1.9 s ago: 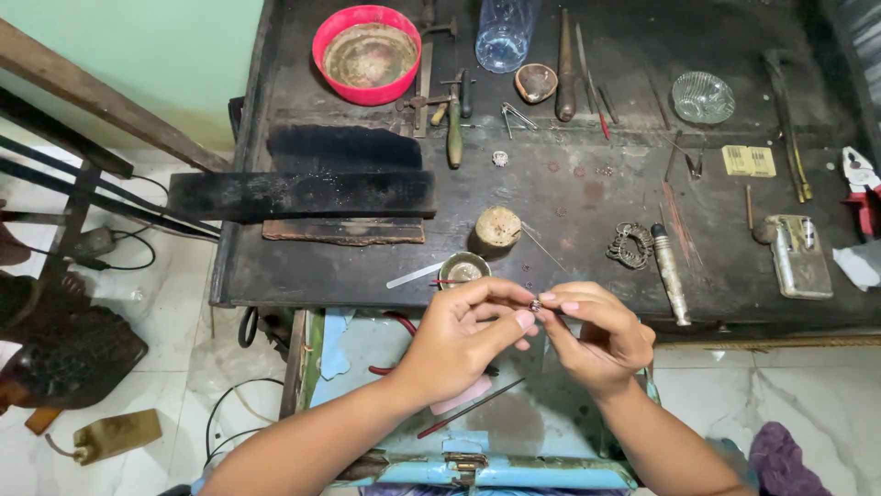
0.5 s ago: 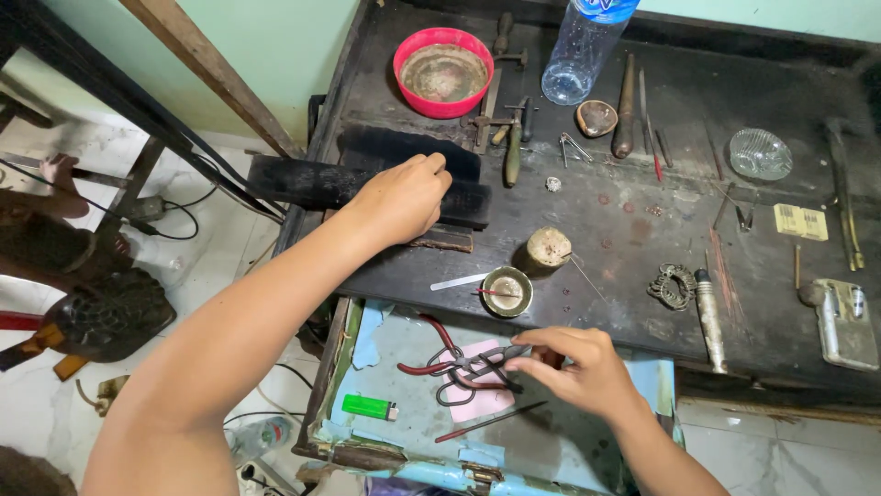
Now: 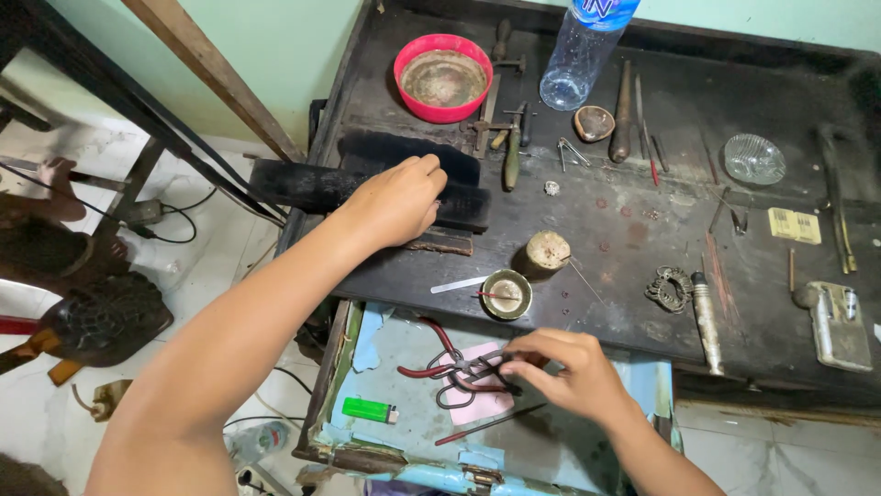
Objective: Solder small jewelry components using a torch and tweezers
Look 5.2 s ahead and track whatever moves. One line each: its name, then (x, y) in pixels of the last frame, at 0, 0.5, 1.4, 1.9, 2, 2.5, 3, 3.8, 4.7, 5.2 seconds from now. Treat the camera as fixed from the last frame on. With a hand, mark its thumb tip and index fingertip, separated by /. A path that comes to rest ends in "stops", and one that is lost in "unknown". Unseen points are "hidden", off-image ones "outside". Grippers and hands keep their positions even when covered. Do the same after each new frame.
dark metal scissors: (482, 371) (466, 347) stops
light blue lined drawer: (489, 400) (488, 400) (489, 369) (500, 380) stops
clear plastic bottle with white and green label: (257, 441) (257, 441) (257, 441) (227, 415) (236, 402) outside (349, 479) (400, 461) (318, 402) (304, 404)
blue bottle cap: hidden hidden (201, 459) (200, 367) (218, 367) outside (346, 480) (423, 436) (356, 326) (360, 361)
small round gray metal cap: hidden hidden hidden hidden hidden hidden hidden (295, 326) (357, 260) (357, 260)
left hand: (435, 204)/(429, 196) (401, 200)/(412, 175) (195, 429)/(168, 430) (231, 388)/(194, 364) (251, 395)/(217, 354) (306, 327)/(306, 313) (305, 316)/(295, 313) (296, 315)/(301, 317) (339, 438)/(326, 333) (306, 451)/(315, 357)
right hand: (505, 369)/(506, 353) (456, 474)/(442, 463) (462, 448)/(474, 408) (345, 462)/(344, 385) (286, 495)/(288, 361) outside/(286, 475) outside/(319, 470) outside/(378, 421) (342, 416)/(356, 307) (357, 366)/(359, 347)

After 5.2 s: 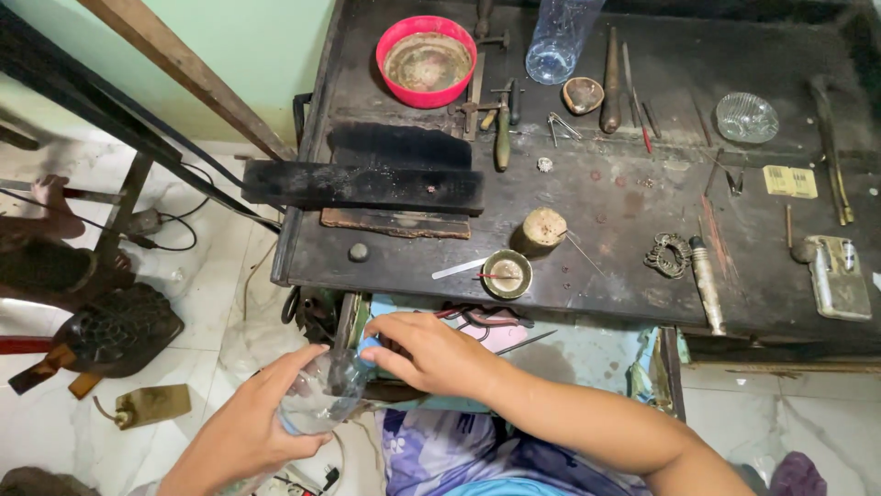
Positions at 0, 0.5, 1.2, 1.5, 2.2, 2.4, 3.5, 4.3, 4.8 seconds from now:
clear plastic bottle with white and green label: (319, 395) (256, 442) (220, 397) (205, 394) (188, 381) (188, 381) (191, 384) (185, 379) (182, 379)
blue bottle cap: (369, 350) (313, 384) (499, 363) (539, 363) stops
left hand: (326, 440)/(325, 350) (264, 461)/(316, 376) (279, 380)/(260, 326) (272, 375)/(259, 322) (260, 373)/(257, 318) stops
right hand: (367, 355)/(367, 337) (382, 376)/(330, 396) (502, 376)/(491, 354) (543, 372)/(538, 355) stops

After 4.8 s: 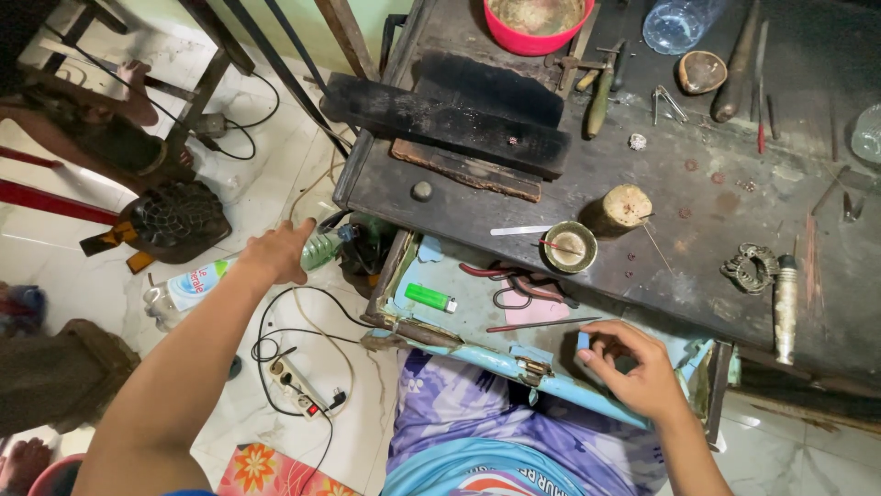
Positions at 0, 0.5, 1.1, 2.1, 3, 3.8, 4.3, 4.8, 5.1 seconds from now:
light blue lined drawer: (548, 327) (548, 327) (548, 327) (548, 327) (548, 327) (548, 327) (525, 342) (532, 325) (538, 313)
clear plastic bottle with white and green label: (237, 273) (234, 270) (234, 269) (229, 269) (388, 354) hidden hidden hidden hidden
blue bottle cap: (584, 342) (583, 342) (584, 342) (583, 343) (481, 332) hidden hidden hidden hidden
small round gray metal cap: (421, 190) (421, 190) (421, 190) (421, 190) (421, 190) (421, 190) (421, 190) (421, 190) (390, 198)
left hand: (302, 284)/(309, 233) (299, 280)/(308, 233) (300, 281)/(310, 231) (302, 279)/(309, 230) (400, 406)/(410, 296) unknown
right hand: (582, 352)/(581, 334) (582, 354)/(581, 334) (582, 353)/(581, 334) (582, 353)/(581, 334) (494, 345)/(475, 314) (453, 348)/(460, 343) (536, 391)/(547, 347) (552, 364)/(561, 337) (563, 350)/(578, 323)

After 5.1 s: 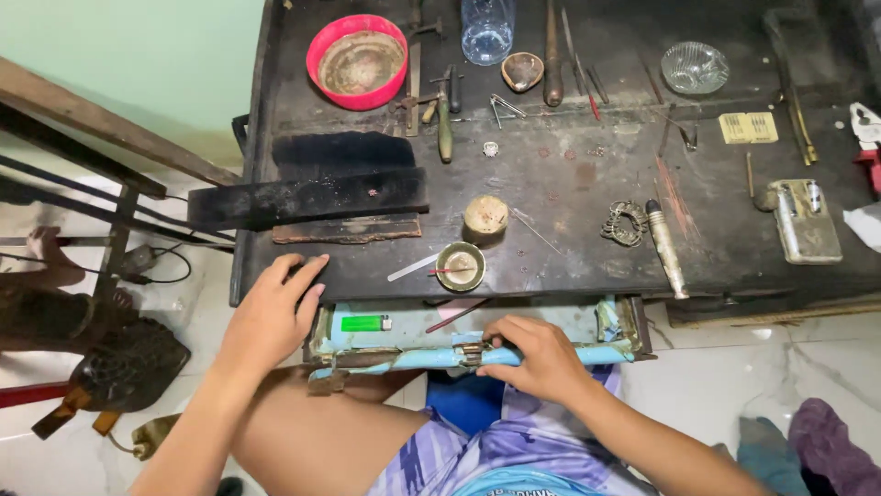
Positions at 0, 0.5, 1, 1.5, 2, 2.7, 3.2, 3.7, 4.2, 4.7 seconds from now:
small round gray metal cap: (286, 288) (240, 320) hidden hidden hidden hidden hidden hidden hidden hidden
small silver flower-shaped setting: (490, 149) (490, 149) (490, 149) (490, 149) (490, 149) (486, 152) (487, 172) (488, 180) (491, 178) (491, 163)
left hand: (313, 289)/(319, 264) (247, 323)/(242, 312) (276, 317)/(267, 328) (297, 328)/(277, 329) (293, 328)/(278, 328) (283, 320)/(274, 326) (283, 318)/(281, 327) (282, 314)/(280, 325) (287, 313)/(284, 328) (277, 321)/(280, 323)
right hand: (483, 372)/(486, 342) (476, 373)/(487, 342) (474, 370)/(484, 340) (473, 370)/(481, 339) (474, 346)/(479, 329) (487, 157)/(474, 148) (480, 185)/(481, 160) (475, 186)/(479, 164) (478, 187)/(491, 151) (489, 167)/(484, 151)

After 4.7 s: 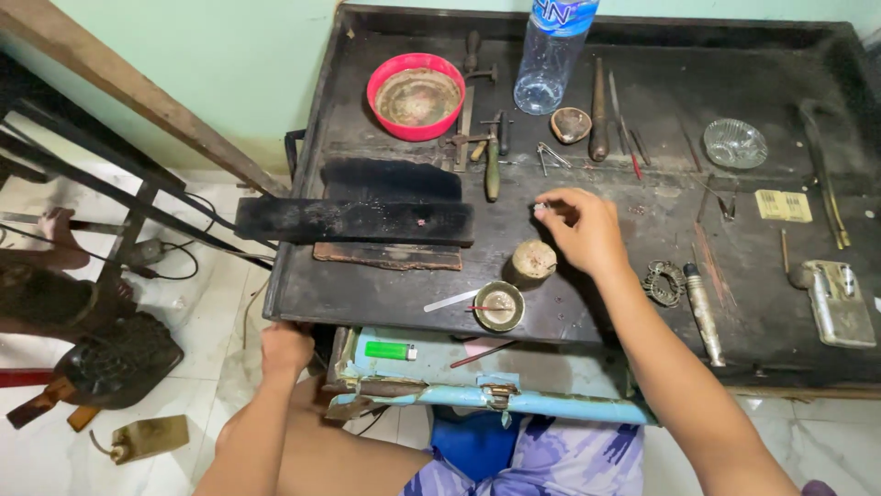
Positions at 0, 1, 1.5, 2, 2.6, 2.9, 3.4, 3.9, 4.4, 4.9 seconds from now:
metal soldering torch with hose: hidden (99, 306) (408, 330) (491, 337) (471, 351) (466, 348) (390, 322) (370, 323) (373, 316) (380, 310)
green lighter: (390, 351) (390, 351) (393, 346) (413, 323) (442, 292) (446, 319) (376, 358) stops
left hand: (294, 335)/(295, 337) (141, 339)/(155, 345) (371, 375)/(383, 368) (411, 344)/(410, 341) (430, 277)/(453, 298) (436, 312)/(439, 344) (390, 384)/(382, 357) (366, 386)/(358, 353) (368, 376)/(360, 345) (373, 376)/(366, 344)
right hand: (542, 213)/(540, 197) (446, 438)/(423, 383) (439, 412)/(412, 414) (501, 421)/(510, 368) (470, 439)/(488, 378) (462, 429)/(483, 364) (429, 437)/(436, 360) (553, 370)/(543, 361) (574, 352)/(566, 349) (580, 348)/(571, 346)

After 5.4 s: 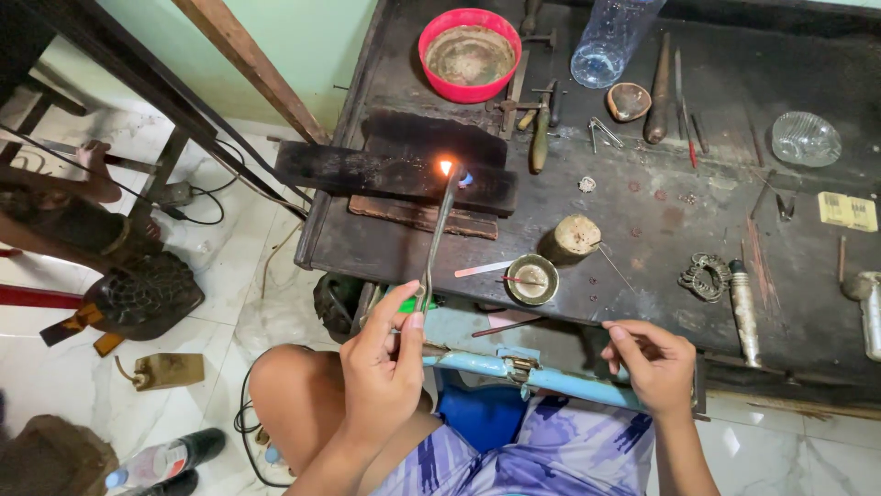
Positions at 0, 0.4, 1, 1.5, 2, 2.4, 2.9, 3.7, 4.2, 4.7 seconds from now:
light blue lined drawer: (529, 344) (529, 344) (529, 344) (529, 344) (529, 344) (529, 344) (529, 344) (526, 366) stops
metal soldering torch with hose: (432, 258) (440, 266) (416, 259) (431, 273) (435, 258) (416, 267) (442, 261) (437, 270) (416, 261) (432, 277)
left hand: (415, 320)/(415, 286) (419, 331)/(422, 299) (404, 318)/(401, 283) (415, 338)/(414, 307) (420, 316)/(421, 282) (403, 328)/(400, 295) (423, 326)/(423, 294) (420, 335)/(419, 302) (404, 324)/(403, 292) (417, 340)/(414, 309)
right hand: (616, 329)/(606, 327) (616, 330)/(605, 329) (617, 332)/(607, 330) (616, 331)/(606, 330) (617, 332)/(607, 331) (616, 331)/(605, 330) (605, 341)/(595, 340) (552, 429)/(546, 415) (532, 427)/(549, 405) (578, 363)/(601, 373)

